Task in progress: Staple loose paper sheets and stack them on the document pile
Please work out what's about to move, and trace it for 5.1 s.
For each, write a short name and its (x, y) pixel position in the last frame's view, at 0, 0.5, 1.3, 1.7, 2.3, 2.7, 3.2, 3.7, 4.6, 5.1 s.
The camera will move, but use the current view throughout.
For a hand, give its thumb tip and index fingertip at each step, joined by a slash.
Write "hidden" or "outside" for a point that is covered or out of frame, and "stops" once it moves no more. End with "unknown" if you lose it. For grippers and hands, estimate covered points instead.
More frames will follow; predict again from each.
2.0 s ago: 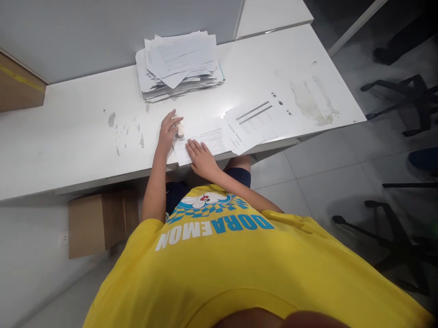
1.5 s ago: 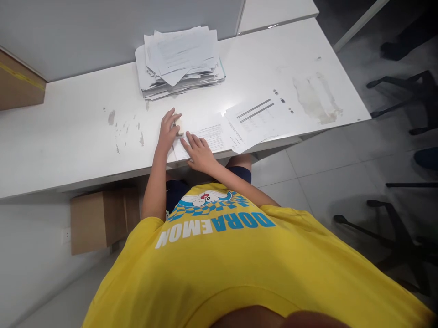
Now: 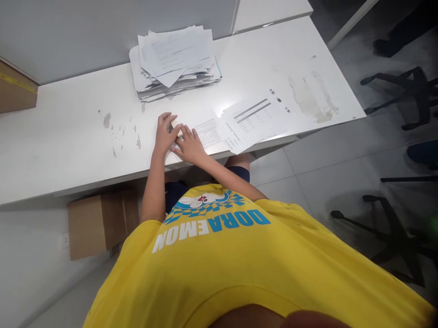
paper with fine printed text: (200, 138) (200, 139) (201, 139) (202, 145) (215, 156) (215, 153) (231, 74) (171, 62) stops
left hand: (180, 126)/(177, 117) (182, 129)/(180, 126) (183, 129)/(183, 128) (176, 126)/(179, 126) stops
right hand: (170, 148)/(174, 136) (171, 150)/(174, 137) (171, 149)/(174, 134) (176, 163)/(175, 141) (232, 155)/(212, 144) (234, 161)/(219, 151) (253, 88)/(255, 58) (180, 75)/(168, 68) (155, 76)/(144, 67) (152, 82)/(152, 60)

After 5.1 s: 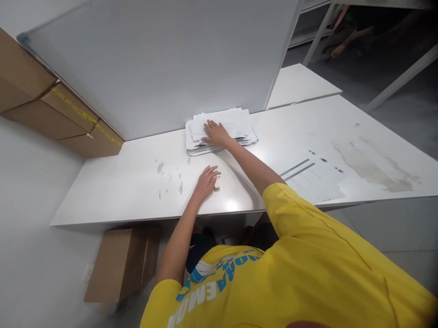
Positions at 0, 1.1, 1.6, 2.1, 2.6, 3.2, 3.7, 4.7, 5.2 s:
small cream stapler: (216, 183) (224, 178) (224, 178) (224, 178) (224, 178) (224, 178) (221, 177) stops
paper with two dark stripes: (308, 178) (308, 178) (315, 176) (311, 170) (310, 170) (252, 193) (244, 187) (237, 185) (236, 185)
left hand: (216, 175)/(221, 175) (215, 170)/(220, 167) (212, 171)/(210, 159) (214, 172)/(209, 159) (215, 171)/(210, 160) (206, 168)/(208, 165) (216, 172)/(212, 162) (220, 175)/(217, 164) (221, 176)/(216, 164)
right hand: (203, 139)/(205, 125) (325, 181)/(311, 169) (291, 207)/(302, 188) (287, 193)/(292, 181) (297, 193)/(291, 182) (246, 216)/(232, 206) (226, 214)/(218, 198) (220, 199)/(217, 185) (211, 195)/(212, 181)

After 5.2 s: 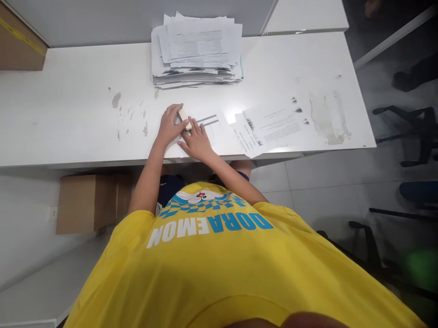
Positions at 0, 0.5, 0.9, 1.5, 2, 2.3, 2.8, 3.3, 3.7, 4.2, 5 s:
small cream stapler: (185, 119) (183, 121) (184, 126) (188, 125) (188, 125) (188, 127) (188, 128) (186, 122) (183, 121) stops
paper with two dark stripes: (204, 132) (205, 132) (206, 134) (207, 132) (206, 132) (206, 133) (206, 134) (204, 133) (205, 146) outside (194, 41)
left hand: (189, 121)/(185, 106) (188, 121)/(185, 107) (190, 122)/(190, 109) (189, 119)/(193, 113) (190, 120)/(193, 114) (190, 121)/(192, 115) (192, 122)/(193, 115) (184, 110)/(189, 107) (180, 121)/(182, 110) (188, 129)/(188, 115) (192, 123)/(189, 108)
right hand: (177, 142)/(179, 127) (176, 141)/(177, 124) (176, 142)/(180, 125) (175, 140)/(179, 124) (176, 141)/(180, 126) (175, 141)/(179, 126) (177, 141)/(182, 123) (175, 141)/(178, 125) (197, 165)/(192, 144) (301, 52)/outside (271, 79)/(278, 48)

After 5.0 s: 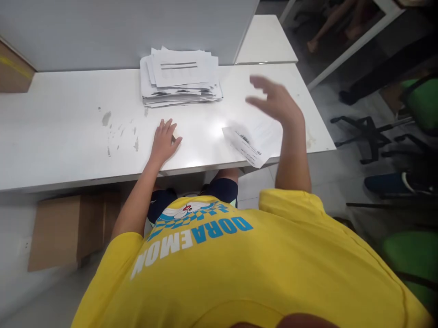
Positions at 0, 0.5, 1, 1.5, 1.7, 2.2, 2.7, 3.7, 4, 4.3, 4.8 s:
paper with barcode and black smudges: (260, 138) (266, 138) (195, 155) (186, 149) (188, 149) (185, 150) (184, 149) (182, 158) (208, 59) (164, 55) (179, 67)
left hand: (183, 138)/(179, 124) (181, 137)/(175, 122) (177, 137)/(180, 128) (143, 122)/(155, 124) (123, 123)/(137, 123) (128, 121)/(140, 122) (130, 123)/(140, 123) (128, 127)/(133, 124) (126, 126)/(131, 123) (126, 126)/(131, 124) (127, 119)/(136, 124)
right hand: (247, 100)/(249, 77) (266, 150)/(265, 141) (193, 174)/(185, 172) (186, 165)/(178, 162) (184, 163)/(175, 158) (178, 151)/(179, 145) (172, 156)/(181, 150) (191, 168)/(178, 161) (198, 112)/(193, 90) (167, 75)/(157, 68) (180, 118)/(172, 106)

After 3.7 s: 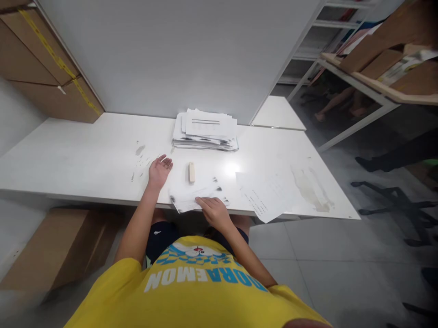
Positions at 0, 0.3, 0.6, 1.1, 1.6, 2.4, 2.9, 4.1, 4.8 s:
paper with barcode and black smudges: (197, 195) (233, 125) (199, 115) (207, 123) stops
paper with short text lines: (264, 195) (264, 195) (264, 195) (264, 195) (264, 190) (204, 195) (205, 188) (204, 183) (202, 184)
left hand: (158, 159)/(163, 158) (156, 158)/(161, 157) (156, 158)/(161, 157) (159, 153)/(165, 158) (159, 154)/(164, 156) (170, 158)/(174, 161) (171, 158)/(176, 160) (178, 163)/(183, 165) (193, 172)/(190, 165)
right hand: (204, 206)/(193, 197) (219, 160)/(218, 143) (198, 127)/(191, 122) (203, 162)/(198, 150) (262, 213)/(264, 198) (191, 215)/(185, 205) (195, 209)/(191, 194) (190, 192)/(187, 183) (195, 186)/(191, 177)

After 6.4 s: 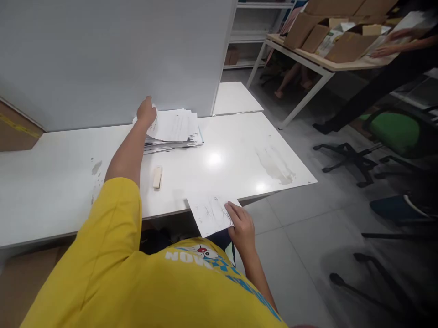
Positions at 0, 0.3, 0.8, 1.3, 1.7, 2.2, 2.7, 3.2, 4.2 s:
small cream stapler: (157, 178) (157, 178) (157, 178) (165, 180) (171, 170) (169, 176) (171, 173) (170, 174) (166, 177)
paper with short text lines: (155, 118) (163, 126) (163, 126) (166, 124) (166, 124) (166, 124) (166, 124) (166, 124) hidden
small paper with scribbles: (214, 213) (196, 206) (177, 210) (175, 205) (174, 197) (176, 201) (175, 199) (172, 197) (162, 126)
left hand: (160, 108)/(155, 99) (177, 136)/(178, 126) (168, 127)/(167, 118) (170, 172)/(173, 170) (172, 169)/(175, 164) (172, 169)/(174, 163) (176, 170)/(176, 165) (166, 167)/(169, 160) (152, 158)/(144, 151)
right hand: (237, 224)/(222, 203) (217, 223)/(202, 205) (190, 220)/(180, 205) (182, 222)/(174, 206) (183, 214)/(177, 199) (183, 218)/(177, 203) (179, 212)/(176, 195) (185, 205)/(179, 204) (166, 142)/(163, 128)

